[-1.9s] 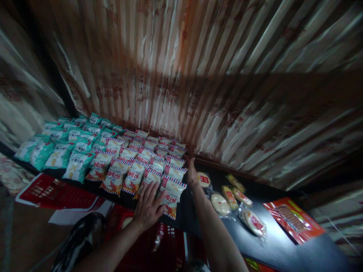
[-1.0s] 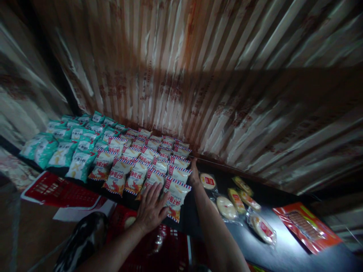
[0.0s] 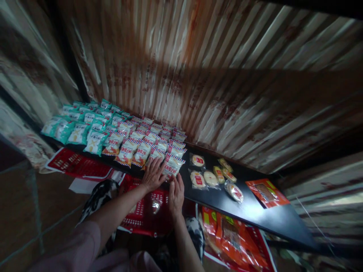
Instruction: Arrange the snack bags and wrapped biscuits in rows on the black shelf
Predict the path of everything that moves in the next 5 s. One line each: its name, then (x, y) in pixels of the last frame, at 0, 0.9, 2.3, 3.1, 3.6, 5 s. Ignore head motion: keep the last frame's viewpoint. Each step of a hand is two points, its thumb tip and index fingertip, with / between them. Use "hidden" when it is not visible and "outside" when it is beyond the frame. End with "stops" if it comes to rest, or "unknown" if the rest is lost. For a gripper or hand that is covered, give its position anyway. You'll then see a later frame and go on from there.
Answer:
left hand: (165, 175)/(166, 162) (156, 169)/(157, 159) (158, 169)/(151, 157) (153, 185)/(155, 173) (156, 184)/(158, 172) (163, 189)/(167, 178)
right hand: (173, 184)/(173, 175) (171, 183)/(171, 175) (170, 184)/(172, 176) (166, 199)/(167, 190) (168, 191)/(172, 179) (168, 187)/(171, 177)

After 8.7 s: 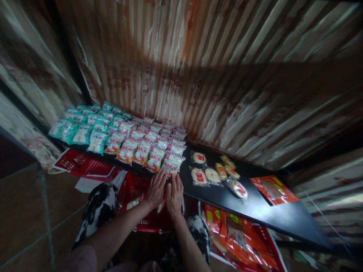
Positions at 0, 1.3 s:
left hand: (166, 187)/(168, 175) (157, 175)/(159, 164)

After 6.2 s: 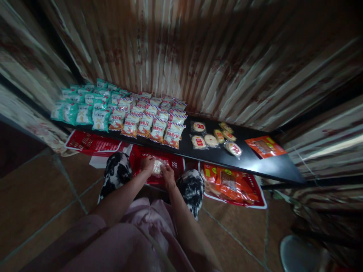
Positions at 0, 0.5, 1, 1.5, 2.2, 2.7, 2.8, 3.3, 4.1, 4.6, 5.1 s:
round wrapped biscuit with red label: (158, 167) (160, 166) (164, 172) (160, 167) (160, 168) (160, 172) (160, 172) (158, 173) (158, 169) (158, 170) (160, 173)

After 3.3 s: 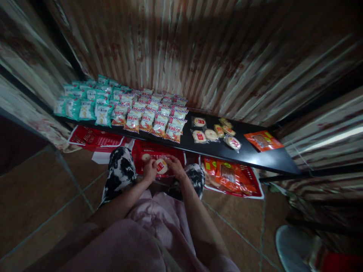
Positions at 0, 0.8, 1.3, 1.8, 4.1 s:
round wrapped biscuit with red label: (161, 166) (161, 162) (161, 163) (163, 166) (190, 148)
right hand: (164, 158)/(166, 157) (165, 161)/(163, 161) (166, 162)/(163, 162) (166, 167)/(164, 166) (195, 147)/(191, 147)

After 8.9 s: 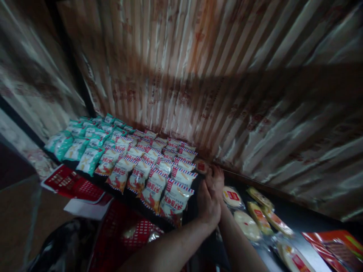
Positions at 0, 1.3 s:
left hand: (210, 189)/(205, 180) (125, 167)/(126, 156)
right hand: (210, 169)/(209, 166) (123, 147)/(126, 145)

